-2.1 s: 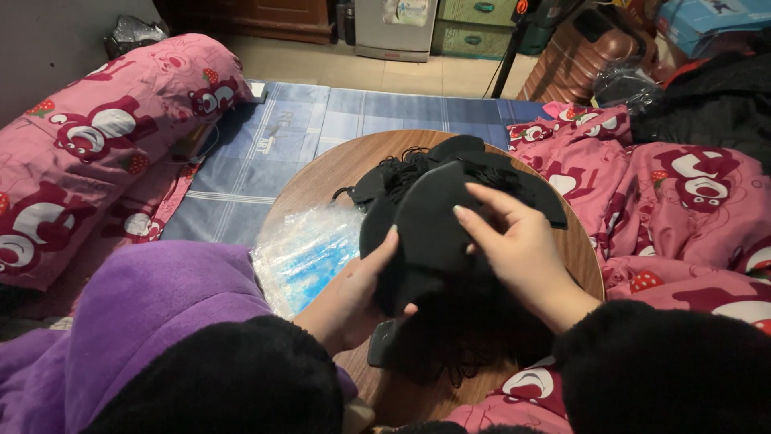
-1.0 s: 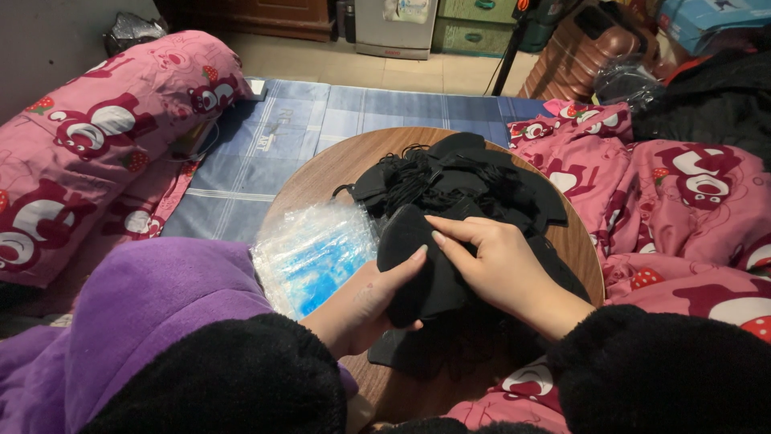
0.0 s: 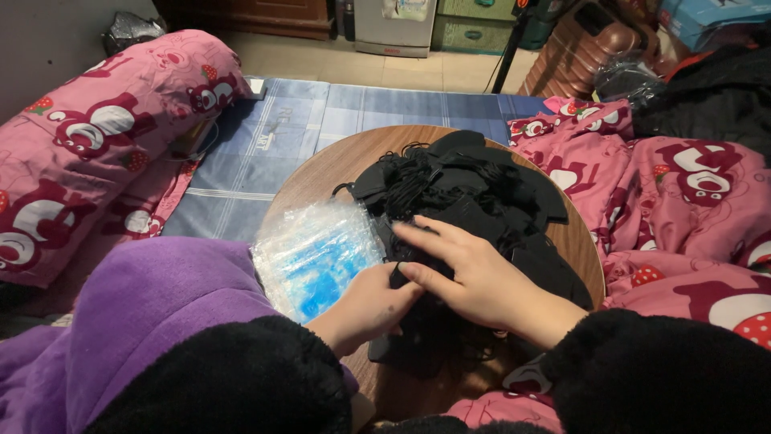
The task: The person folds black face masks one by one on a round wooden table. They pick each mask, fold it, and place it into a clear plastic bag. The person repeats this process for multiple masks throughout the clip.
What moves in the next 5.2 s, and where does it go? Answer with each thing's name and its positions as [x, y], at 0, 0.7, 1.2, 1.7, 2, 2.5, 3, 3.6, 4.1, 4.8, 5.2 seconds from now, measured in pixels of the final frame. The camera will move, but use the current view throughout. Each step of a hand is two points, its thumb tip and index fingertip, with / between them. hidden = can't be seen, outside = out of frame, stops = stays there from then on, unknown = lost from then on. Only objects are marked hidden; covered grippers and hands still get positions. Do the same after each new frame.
stack of black face masks: [431, 289] [418, 252] [443, 257] [444, 265] [444, 266] [431, 297] [438, 272] [454, 283] [463, 289] [429, 278] [435, 286]
clear plastic bag: hidden hidden hidden [330, 264] [329, 256] [382, 266] [389, 258] [414, 273] [418, 283] [417, 216] [410, 220]
left hand: [426, 279]/[417, 299] [404, 219]/[407, 254] [370, 245]/[347, 261] [296, 250]/[295, 253] [290, 235]/[286, 241] [391, 216]/[392, 237] [375, 242]/[383, 208] [380, 226]/[387, 237] [386, 248]/[410, 259] [390, 226]/[393, 195] [407, 247]/[420, 235]
right hand: [404, 266]/[391, 222] [445, 250]/[445, 209] [460, 214]/[457, 231] [454, 230]/[450, 241] [453, 230]/[452, 244] [431, 258]/[414, 257] [439, 229]/[436, 246] [442, 241]/[440, 252] [444, 250]/[445, 265] [430, 266]/[411, 264] [427, 268]/[408, 245]

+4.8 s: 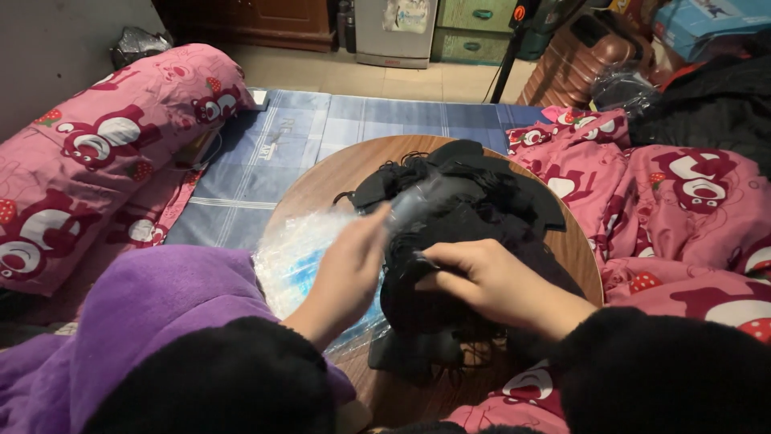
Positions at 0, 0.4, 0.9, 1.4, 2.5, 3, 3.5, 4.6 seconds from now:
stack of black face masks: [428, 283] [433, 292] [435, 298] [448, 267] [454, 248] [422, 267] [394, 223] [406, 219]
clear plastic bag: [416, 223] [409, 227] [409, 225] [412, 218] [454, 224] [436, 265] [406, 219] [407, 223]
left hand: [389, 232]/[392, 202] [406, 254]/[419, 242] [410, 255]/[418, 223] [434, 284]/[449, 246] [444, 271]/[455, 243] [396, 242]/[392, 267] [352, 207]/[373, 211] [405, 208]/[416, 228]
right hand: [428, 272]/[410, 270] [425, 274]/[407, 252] [426, 261]/[419, 258] [457, 219]/[450, 240] [453, 219]/[454, 215] [424, 261]/[428, 250] [488, 189]/[461, 209] [451, 244]/[453, 237]

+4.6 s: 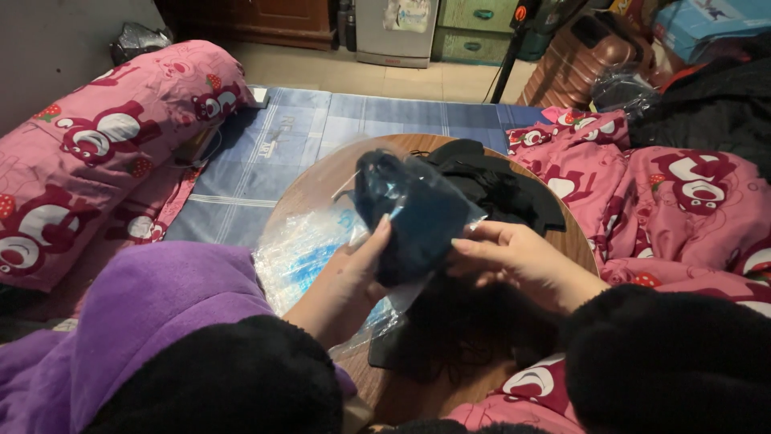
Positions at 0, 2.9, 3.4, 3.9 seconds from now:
left hand: [409, 208]/[419, 229] [396, 345]/[377, 346] [398, 342]/[377, 347] [397, 322]/[359, 338]
right hand: [453, 245]/[455, 238] outside unknown

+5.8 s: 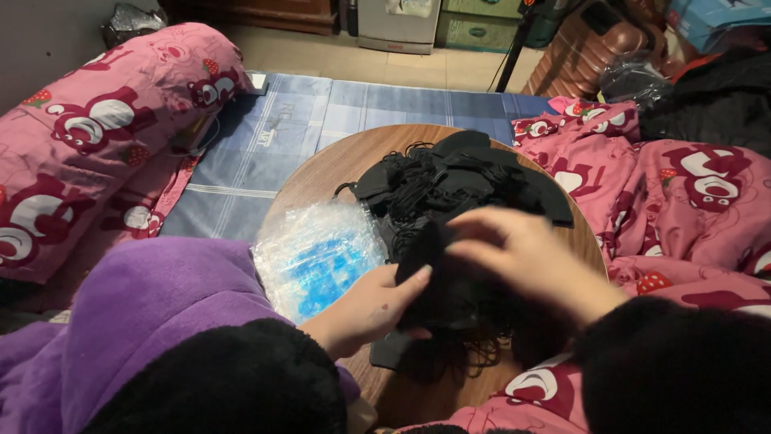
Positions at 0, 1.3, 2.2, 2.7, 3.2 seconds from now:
stack of black face masks: [440, 275] [414, 257] [431, 269] stops
black face mask: hidden [538, 263] [455, 260] [444, 266] [443, 272]
left hand: [438, 270]/[433, 302] [402, 239]/[410, 269] [429, 243]/[437, 280] [434, 253]/[443, 276] [437, 259]/[441, 288]
right hand: [459, 248]/[459, 223] [531, 218]/[539, 213] [470, 222]/[478, 192] [450, 235]/[442, 216] [443, 245]/[436, 220]

